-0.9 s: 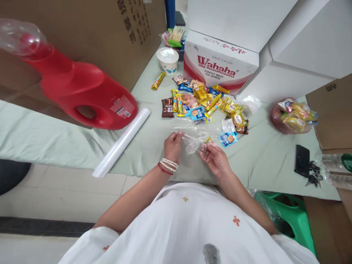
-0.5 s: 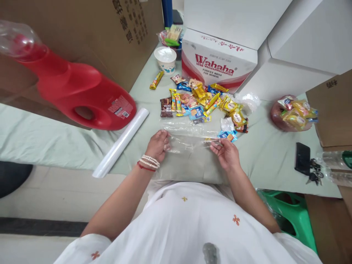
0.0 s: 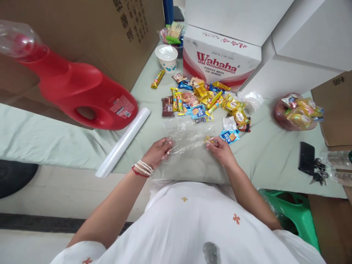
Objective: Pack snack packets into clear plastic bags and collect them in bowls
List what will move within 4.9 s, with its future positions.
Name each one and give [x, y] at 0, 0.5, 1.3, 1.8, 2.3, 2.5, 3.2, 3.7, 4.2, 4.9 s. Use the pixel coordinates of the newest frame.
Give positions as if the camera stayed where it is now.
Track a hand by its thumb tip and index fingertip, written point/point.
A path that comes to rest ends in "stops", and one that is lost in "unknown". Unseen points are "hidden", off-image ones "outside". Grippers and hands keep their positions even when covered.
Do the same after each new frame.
clear plastic wrap sheet: [190, 138] [191, 143] [194, 147] [187, 146] [184, 144] [182, 143] [186, 143] [185, 145] [185, 146] [188, 140]
yellow snack packet: [240, 117] [240, 117] [242, 118] [187, 145] [186, 141] [183, 143] stops
left hand: [175, 141]/[173, 143] [172, 145]/[174, 137] [175, 167]/[178, 146] [169, 171]/[174, 147] [169, 155]/[171, 142] [158, 149]/[154, 143] [164, 154]/[156, 157] [160, 153]/[156, 155] [154, 151]/[151, 162] [172, 148]/[173, 136]
right hand: [207, 142]/[210, 142] [210, 148]/[213, 152] [245, 119]/[246, 118] [196, 151]/[195, 149] [188, 144]/[185, 136] [187, 145]/[185, 136] [213, 160]/[208, 161] [213, 161]/[210, 162] [216, 160]/[213, 162] [207, 136]/[201, 133]

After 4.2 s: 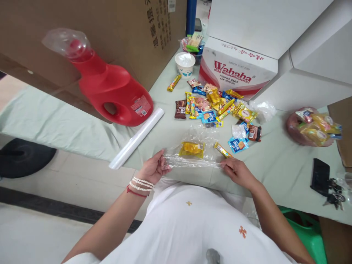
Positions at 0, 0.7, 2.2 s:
clear plastic wrap sheet: [194, 149] [197, 143] [194, 135]
left hand: [165, 150]/[161, 160] [182, 149]/[184, 137] [178, 132]/[179, 130]
right hand: [224, 166]/[220, 168] [217, 142]/[211, 137] [199, 147]/[190, 143]

